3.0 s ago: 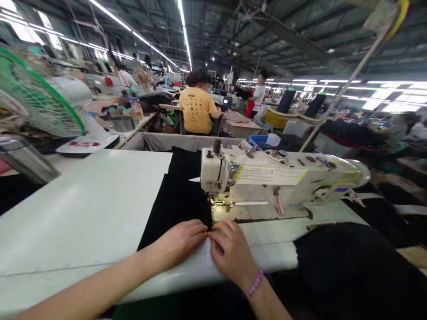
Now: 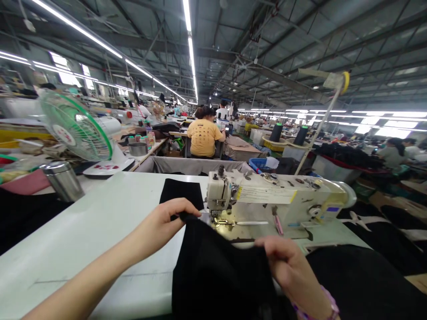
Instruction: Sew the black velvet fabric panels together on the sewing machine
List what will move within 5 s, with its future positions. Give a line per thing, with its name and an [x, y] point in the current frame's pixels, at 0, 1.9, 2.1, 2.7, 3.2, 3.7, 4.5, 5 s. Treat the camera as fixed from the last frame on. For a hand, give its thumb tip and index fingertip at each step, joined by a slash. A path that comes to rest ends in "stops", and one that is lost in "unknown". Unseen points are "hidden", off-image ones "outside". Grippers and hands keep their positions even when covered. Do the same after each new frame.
black velvet panel: [223, 276] hidden [205, 286] [209, 267] [208, 268] [212, 260] [216, 257] [211, 251]

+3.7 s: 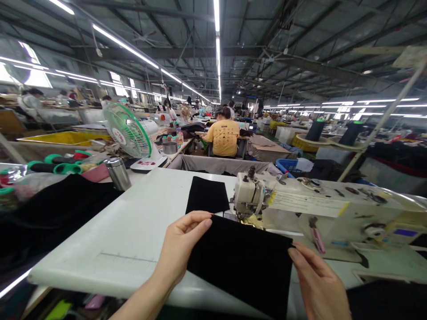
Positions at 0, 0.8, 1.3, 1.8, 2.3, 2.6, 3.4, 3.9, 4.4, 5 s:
black velvet panel: [240, 264] [242, 261] [252, 254] [251, 255] [215, 265] [214, 276] [219, 260] [220, 234] [219, 208] [216, 196]
left hand: [213, 220]/[211, 217] [213, 217]/[209, 219] [217, 220]/[200, 224] [212, 221]/[192, 229] [224, 203]/[223, 204] [231, 223]/[233, 224] [237, 216]/[235, 213] [231, 282]/[247, 278] [235, 238]/[242, 240] [236, 219]/[239, 215]
right hand: [290, 249]/[292, 244] [290, 248]/[293, 244] [293, 242]/[292, 239] [289, 237]/[290, 231] [252, 302]/[258, 303] [251, 309]/[245, 308] [258, 296]/[248, 294] [255, 282]/[243, 273] [246, 239]/[241, 239] [349, 298]/[347, 285]

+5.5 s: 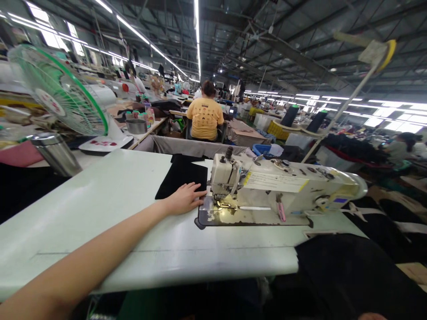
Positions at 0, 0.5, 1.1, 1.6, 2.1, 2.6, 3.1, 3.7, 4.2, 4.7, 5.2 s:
black velvet panel: [354, 276] [315, 265] [268, 252] [239, 273] [213, 262] [210, 269] [207, 276] [181, 251] [192, 245] [205, 250] [206, 243]
left hand: [202, 201]/[207, 193] [228, 234]/[236, 225] [254, 277]/[260, 223] [230, 256]/[248, 224] [204, 210]/[181, 223] unknown

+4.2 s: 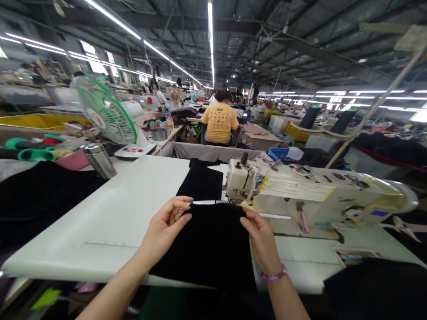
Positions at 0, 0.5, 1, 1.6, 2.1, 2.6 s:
black velvet panel: [210, 247] [222, 254] [225, 247] [222, 247] [202, 257] [207, 246]
left hand: [191, 215]/[188, 211] [195, 211]/[195, 212] [199, 208]/[193, 209] [194, 209]/[176, 214] [225, 205]/[224, 204] [228, 204]/[227, 202]
right hand: [242, 217]/[241, 217] [270, 232]/[268, 229] [272, 236]/[274, 230] [267, 230]/[272, 227] [238, 279]/[233, 278] [246, 275]/[236, 273]

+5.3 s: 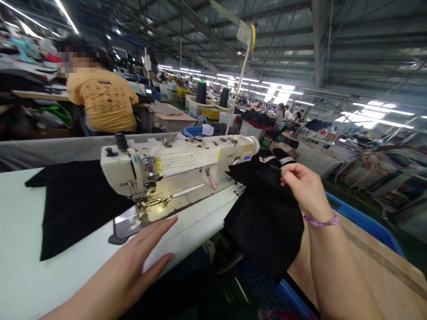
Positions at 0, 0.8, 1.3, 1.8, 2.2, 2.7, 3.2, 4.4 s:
black velvet panel: [264, 191] [159, 231] [162, 256] [194, 232] [129, 262] [69, 211] [114, 307] [107, 278]
left hand: [171, 258]/[175, 219] [127, 199]/[134, 204] outside/[12, 287] [96, 317]/[115, 281] [88, 205]/[92, 196] unknown
right hand: [280, 175]/[278, 176] [202, 191]/[195, 190] unknown

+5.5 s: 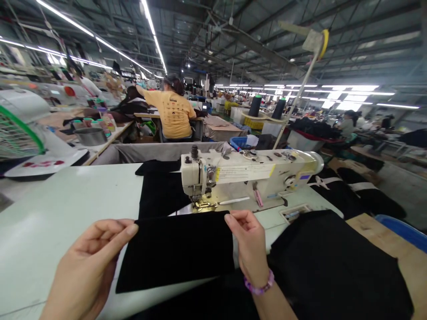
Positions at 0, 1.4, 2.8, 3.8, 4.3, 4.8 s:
black velvet panel: [180, 251] [163, 261] [163, 189] [135, 209] stops
black velvet panel: [337, 267] [337, 267] [337, 267] [249, 303] [192, 265] hidden
left hand: [140, 230]/[120, 234] [190, 203]/[191, 199] [188, 209]/[194, 207] outside/[224, 257] [186, 235]/[180, 234] unknown
right hand: [226, 215]/[229, 218] [209, 270]/[198, 273] unknown

